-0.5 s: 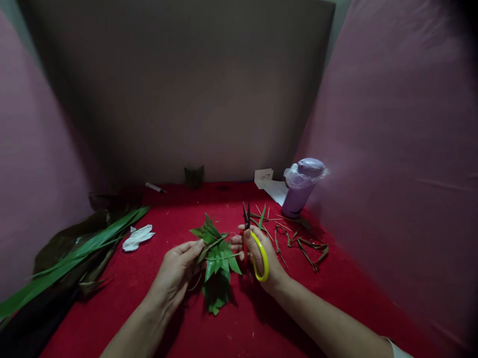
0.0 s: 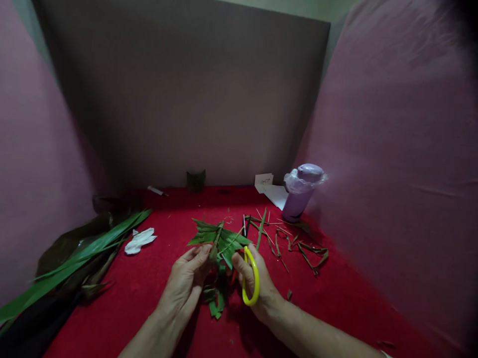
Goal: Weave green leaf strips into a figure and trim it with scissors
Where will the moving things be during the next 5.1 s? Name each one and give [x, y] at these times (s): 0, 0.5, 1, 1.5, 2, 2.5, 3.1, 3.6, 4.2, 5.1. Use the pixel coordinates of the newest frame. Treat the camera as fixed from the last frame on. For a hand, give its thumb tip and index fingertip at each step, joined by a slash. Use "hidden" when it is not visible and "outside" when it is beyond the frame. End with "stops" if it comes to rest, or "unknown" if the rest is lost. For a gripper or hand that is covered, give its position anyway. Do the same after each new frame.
woven green leaf figure: [219, 244] [225, 247] [225, 247] [225, 248] [224, 248] [209, 237] [218, 244] [239, 275] [233, 283] [231, 280]
yellow-handled scissors: [247, 261] [255, 259] [257, 259] [257, 260] [256, 259] [255, 241] [250, 254] stops
left hand: [211, 249]/[210, 246] [223, 253]/[220, 250] [224, 254]/[221, 253] [225, 255]/[222, 253] [223, 254]/[220, 253] [207, 245]/[203, 244] [210, 246]/[211, 247] [232, 266]/[232, 276] [231, 266]/[231, 269] [222, 256]/[217, 271]
right hand: [232, 254]/[236, 248] [232, 256]/[241, 249] [233, 255]/[241, 250] [234, 255]/[244, 252] [234, 253]/[241, 246] [241, 239]/[250, 228] [256, 231]/[251, 228] [239, 270]/[241, 266] [234, 277]/[230, 265] [233, 264]/[236, 264]

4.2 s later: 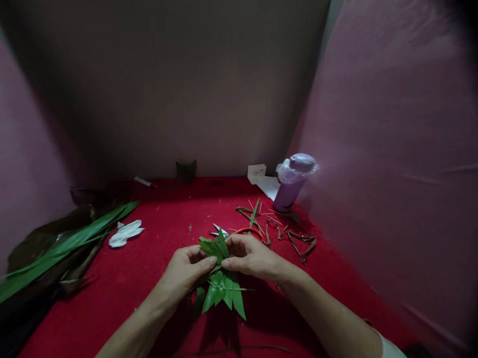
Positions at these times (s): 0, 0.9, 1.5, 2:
left hand: [219, 258]/[219, 260] [210, 248]/[204, 262] [212, 248]/[212, 258] [210, 250]/[209, 258]
right hand: [221, 268]/[217, 256] [219, 256]/[223, 255] stops

